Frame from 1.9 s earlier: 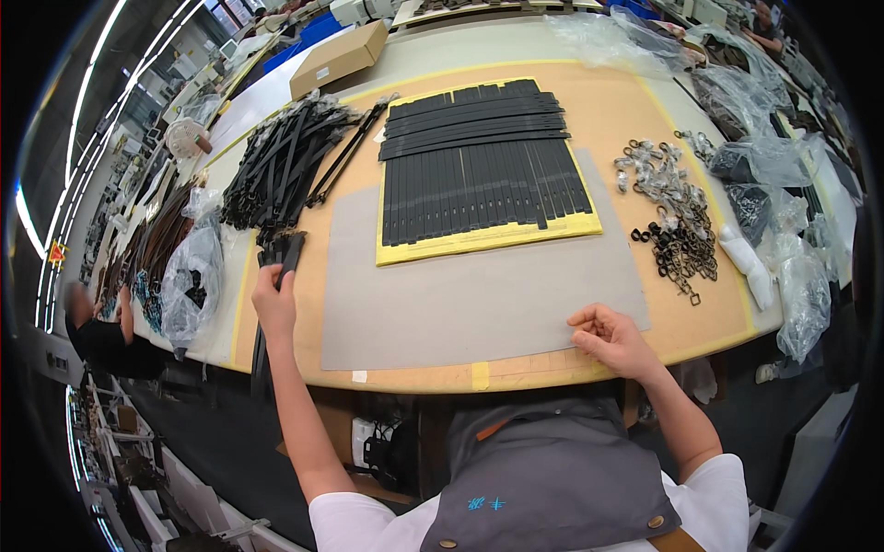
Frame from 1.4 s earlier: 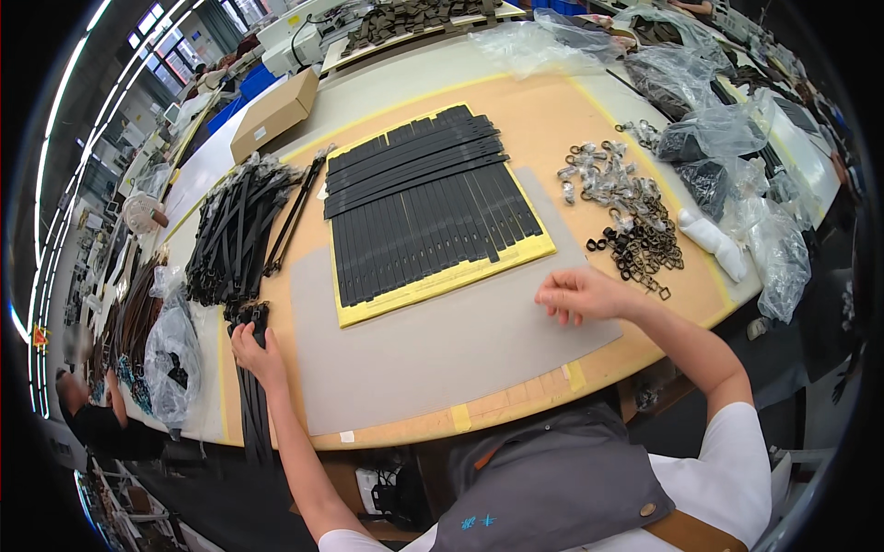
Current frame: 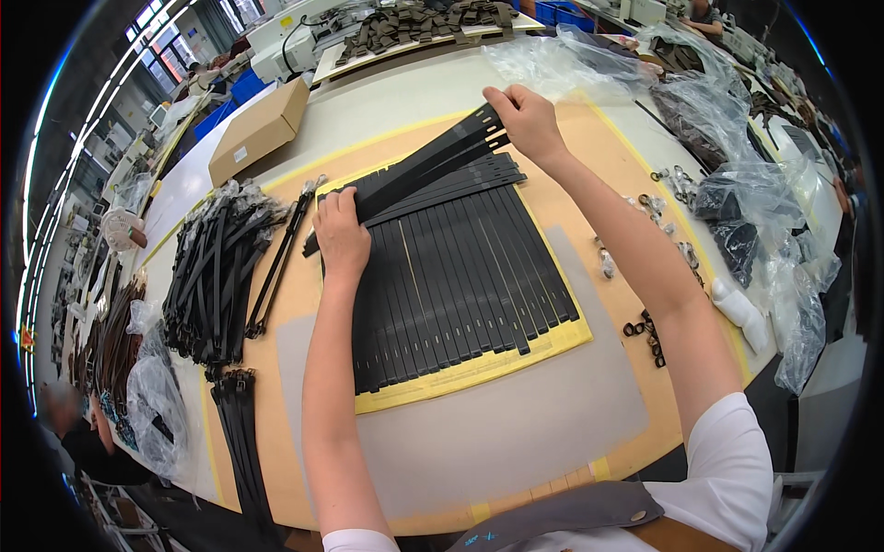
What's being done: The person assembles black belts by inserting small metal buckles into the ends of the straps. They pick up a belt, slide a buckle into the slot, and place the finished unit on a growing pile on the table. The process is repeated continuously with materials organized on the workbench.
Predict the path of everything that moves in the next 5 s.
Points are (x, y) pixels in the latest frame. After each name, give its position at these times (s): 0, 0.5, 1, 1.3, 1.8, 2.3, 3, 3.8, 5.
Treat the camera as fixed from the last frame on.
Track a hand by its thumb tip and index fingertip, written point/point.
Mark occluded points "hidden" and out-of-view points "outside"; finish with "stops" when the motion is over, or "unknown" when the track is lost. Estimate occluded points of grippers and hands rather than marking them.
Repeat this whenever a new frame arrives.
bunch of flat black straps: (418, 177) (420, 194) (420, 193) (417, 182) (493, 282) (477, 447) (467, 421) (455, 438) (478, 443)
small black keeper loop: hidden hidden hidden hidden hidden hidden hidden (637, 354) (585, 455)
left hand: (361, 217)/(355, 189) (410, 209)/(383, 183) (412, 207)/(383, 182) (415, 219)/(380, 173) (321, 341)/(326, 293) (460, 489)/(445, 435) (476, 452)/(463, 411) (549, 437)/(545, 428) (578, 465)/(574, 449)
right hand: (488, 95)/(503, 114) (501, 150)/(517, 154) (499, 135)/(512, 154) (454, 105)/(472, 114) (620, 180)/(606, 209) (580, 387)/(591, 396) (631, 323)/(633, 312) (639, 361)/(637, 353) (603, 450)/(602, 437)

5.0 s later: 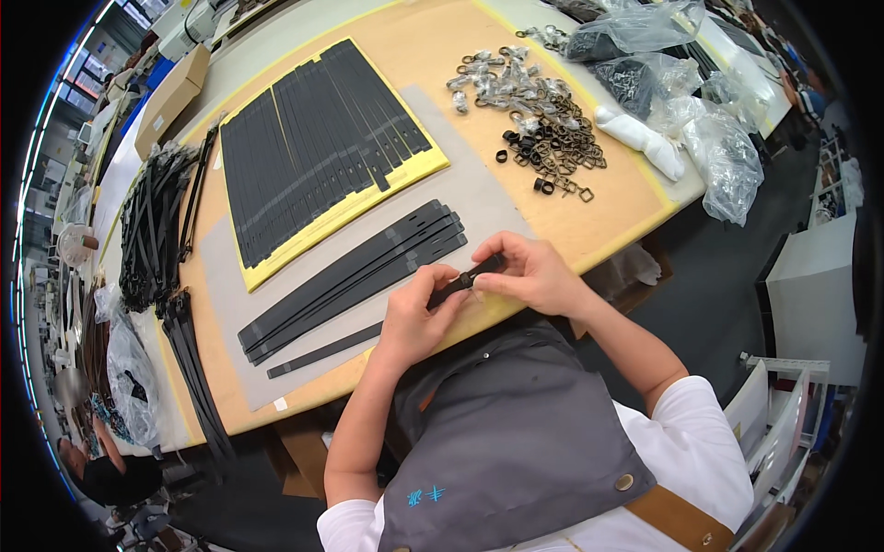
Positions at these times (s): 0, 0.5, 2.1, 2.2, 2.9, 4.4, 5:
small metal buckle: (586, 195) (581, 200) (510, 267) (507, 268) (462, 300) (462, 316) hidden
left hand: (464, 295)/(452, 275) (467, 297)/(455, 275) (470, 295)/(461, 276) (470, 295)/(462, 276) (473, 307)/(461, 293) (471, 322)/(468, 304) (469, 319)/(458, 306)
right hand: (482, 271)/(481, 260) (584, 209)/(589, 197) (516, 255)/(509, 257) (514, 258)/(507, 260) (479, 297)/(474, 287) (471, 313)/(469, 307) (475, 309)/(477, 309)

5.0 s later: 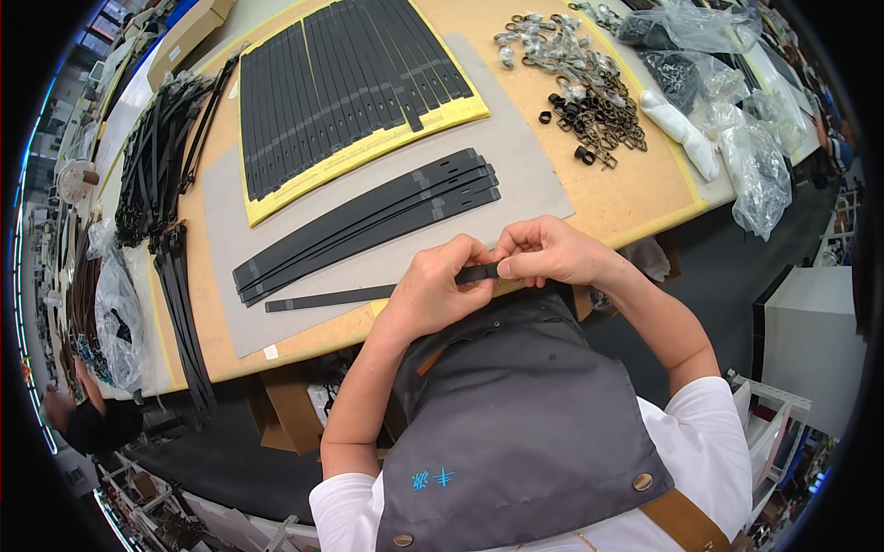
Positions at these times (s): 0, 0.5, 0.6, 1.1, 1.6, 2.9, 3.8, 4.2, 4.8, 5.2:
black belt strap: (389, 291) (387, 291) (387, 291) (386, 293) (388, 292) (366, 294) stops
black belt strap: hidden hidden hidden hidden hidden (370, 244) (380, 259) (387, 268) (381, 266) (379, 266)
small black keeper loop: hidden hidden hidden hidden hidden (573, 177) (529, 213) (496, 233) hidden hidden
small metal buckle: hidden hidden hidden hidden hidden hidden hidden hidden (599, 159) (579, 183)
left hand: (491, 279)/(481, 264) (490, 280)/(480, 266) (489, 280)/(480, 266) (491, 280)/(482, 265) (493, 286)/(491, 270) (459, 228)/(451, 212) (481, 239)/(478, 218) (498, 250)/(497, 218) (485, 237)/(477, 220) (487, 236)/(479, 220)
right hand: (501, 269)/(500, 270) (500, 271)/(503, 272) (500, 272)/(503, 272) (502, 270)/(502, 271) (502, 274)/(503, 277) (574, 188)/(583, 190) (538, 211)/(522, 200) (511, 228)/(500, 214) (601, 163)/(605, 161) (577, 182)/(581, 183)

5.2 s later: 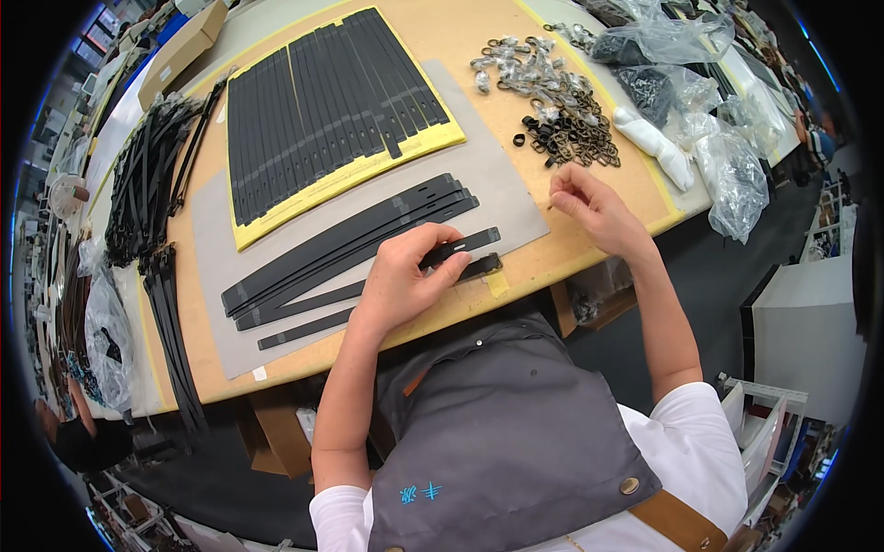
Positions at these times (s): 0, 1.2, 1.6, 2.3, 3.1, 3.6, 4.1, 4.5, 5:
black belt strap: (362, 288) (363, 310) (360, 301) (361, 310) (356, 312) (356, 312) (359, 311) (359, 310) (357, 289)
small metal buckle: (552, 203) (472, 274) (478, 262) (463, 282) hidden hidden hidden hidden (480, 242)
left hand: (464, 257)/(456, 242) (478, 289)/(465, 274) (464, 282)/(450, 261) (471, 289)/(464, 272) (460, 289)/(451, 275) (460, 289)/(452, 274) (458, 296)/(459, 264) (442, 296)/(455, 265) (422, 268)/(420, 262)
right hand: (551, 201)/(555, 202) (474, 277)/(482, 262) (512, 233)/(496, 234) (466, 280)/(470, 282) (471, 276)/(476, 277) (470, 277)/(476, 277) (468, 283)/(479, 282) (454, 287)/(446, 289) (467, 219)/(478, 208)

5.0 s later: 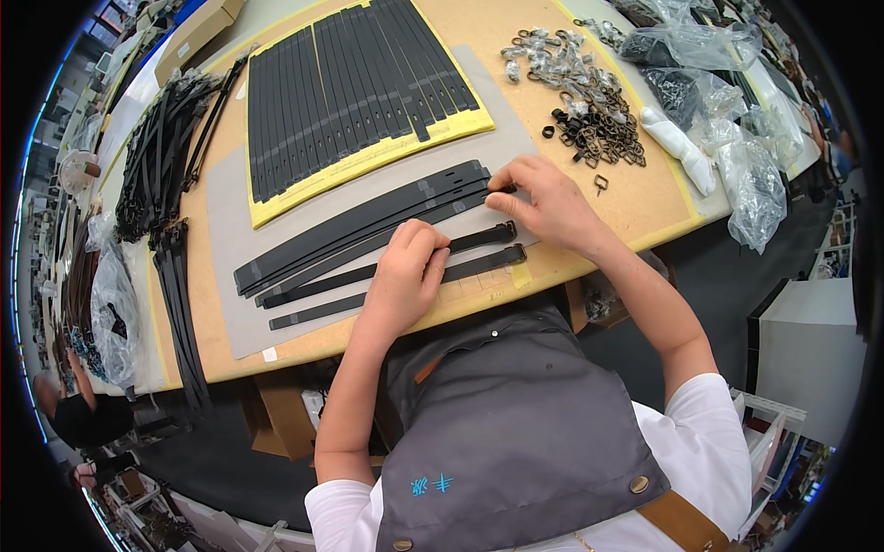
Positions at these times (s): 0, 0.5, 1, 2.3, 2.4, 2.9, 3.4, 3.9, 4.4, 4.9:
black belt strap: (383, 240) (376, 249) (370, 258) (375, 268) (374, 269) (375, 271) (376, 269) (378, 269) stops
small black keeper loop: (548, 132) (537, 131) (517, 195) hidden hidden hidden hidden hidden hidden hidden
small metal buckle: (601, 182) (601, 182) (601, 182) (604, 192) (603, 193) (606, 199) (604, 199) (524, 213) (515, 219) (481, 244)
left hand: (445, 254)/(444, 247) (460, 238)/(460, 218) (465, 230)/(460, 210) (474, 239)/(462, 220) (473, 239)/(461, 221) (472, 241)/(460, 223) (474, 241)/(462, 222) (482, 243)/(471, 222) (479, 242)/(473, 225) (483, 255)/(476, 235)
right hand: (494, 208)/(505, 197) (533, 136)/(541, 142) (522, 186)/(517, 183) (610, 193)/(607, 186) (608, 198)/(606, 189) (609, 211)/(602, 192) (587, 209)/(586, 206) (535, 203)/(526, 200) (518, 222)/(516, 212) (499, 247)/(498, 238)

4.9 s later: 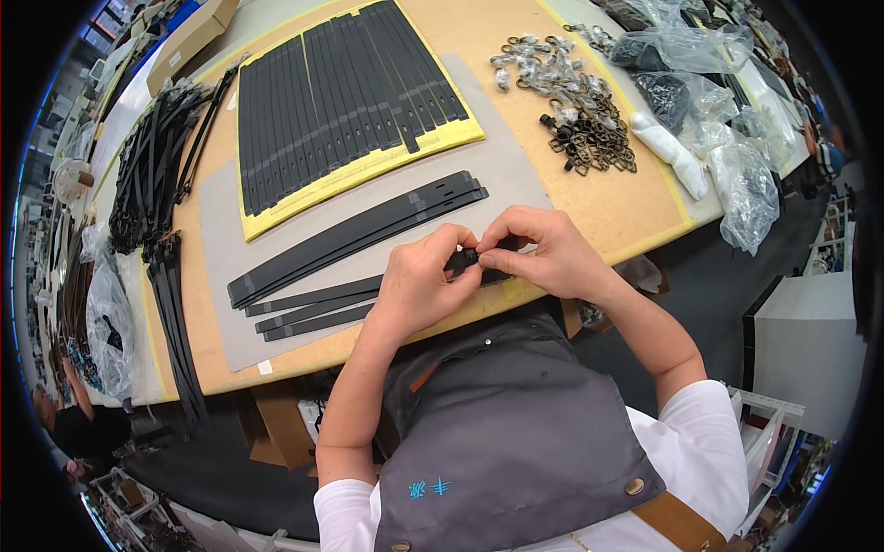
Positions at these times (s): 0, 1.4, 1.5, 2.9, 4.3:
left hand: (474, 266)/(466, 246) (469, 266)/(458, 247) (469, 266)/(458, 248) (465, 276)/(457, 261) (466, 285)/(461, 269)
right hand: (490, 259)/(489, 249) (519, 230)/(503, 226) (516, 234)/(500, 228) (476, 264)/(479, 265) (467, 275)/(494, 285)

